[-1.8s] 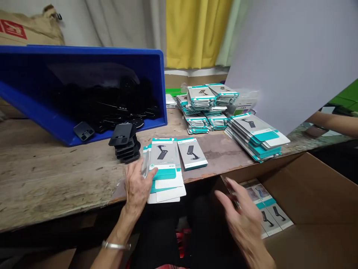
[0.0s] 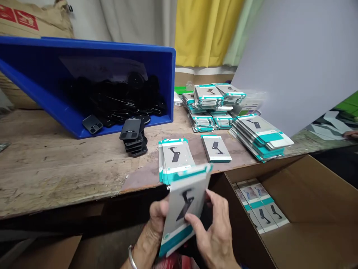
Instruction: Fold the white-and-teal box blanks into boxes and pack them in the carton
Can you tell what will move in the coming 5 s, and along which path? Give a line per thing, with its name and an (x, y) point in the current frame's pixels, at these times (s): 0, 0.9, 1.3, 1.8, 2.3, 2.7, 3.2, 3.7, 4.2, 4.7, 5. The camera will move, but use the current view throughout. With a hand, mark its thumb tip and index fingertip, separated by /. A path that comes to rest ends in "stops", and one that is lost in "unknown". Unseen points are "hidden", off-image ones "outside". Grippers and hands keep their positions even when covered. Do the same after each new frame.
white-and-teal box blank: (185, 209) (196, 268) (199, 253) (208, 247) (200, 237) (192, 239) (188, 248) (192, 253) (189, 250) (187, 240) (185, 236)
right hand: (194, 210)/(205, 189) (198, 226)/(222, 232) (208, 236)/(222, 233) (212, 215)/(219, 219) (220, 223)/(223, 199) (202, 231)/(198, 227) (205, 217)/(202, 211) (211, 223)/(207, 217) (204, 233)/(204, 215) (201, 214)/(199, 209) (199, 212)/(197, 208)

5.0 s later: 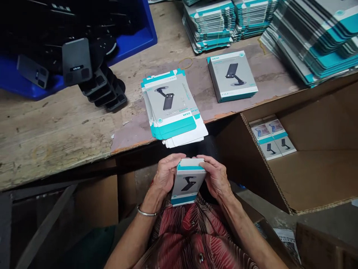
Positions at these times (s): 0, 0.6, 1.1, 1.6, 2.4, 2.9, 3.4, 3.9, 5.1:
white-and-teal box blank: (187, 182) (188, 183) (189, 188) (191, 191) (179, 179) (197, 177) (188, 205) (187, 202) (185, 197)
left hand: (183, 157)/(185, 156) (184, 172)/(189, 170) (186, 179)/(184, 177) (188, 179)/(188, 186) (149, 184)/(151, 172) (177, 193)/(167, 172) (181, 208)/(177, 215) (183, 204)/(183, 202) (171, 182)/(179, 193)
right hand: (201, 162)/(199, 157) (199, 173)/(196, 171) (196, 175)/(196, 173) (203, 175)/(195, 176) (217, 192)/(223, 180) (218, 170)/(227, 179) (199, 206)/(196, 212) (191, 202)/(197, 204) (198, 192)/(195, 196)

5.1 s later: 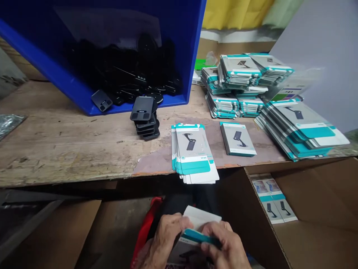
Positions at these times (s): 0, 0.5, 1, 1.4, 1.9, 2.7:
white-and-teal box blank: (195, 241) (190, 241) (185, 241) (206, 261) (217, 266) (213, 246)
black folding phone stand: (143, 109) (139, 107) (189, 129) (230, 237) (234, 250) hidden
right hand: (207, 238)/(204, 242) (127, 103)/(145, 96) (177, 127)/(162, 111) (247, 249)/(222, 220) (261, 257)/(239, 232) (223, 259)/(210, 245)

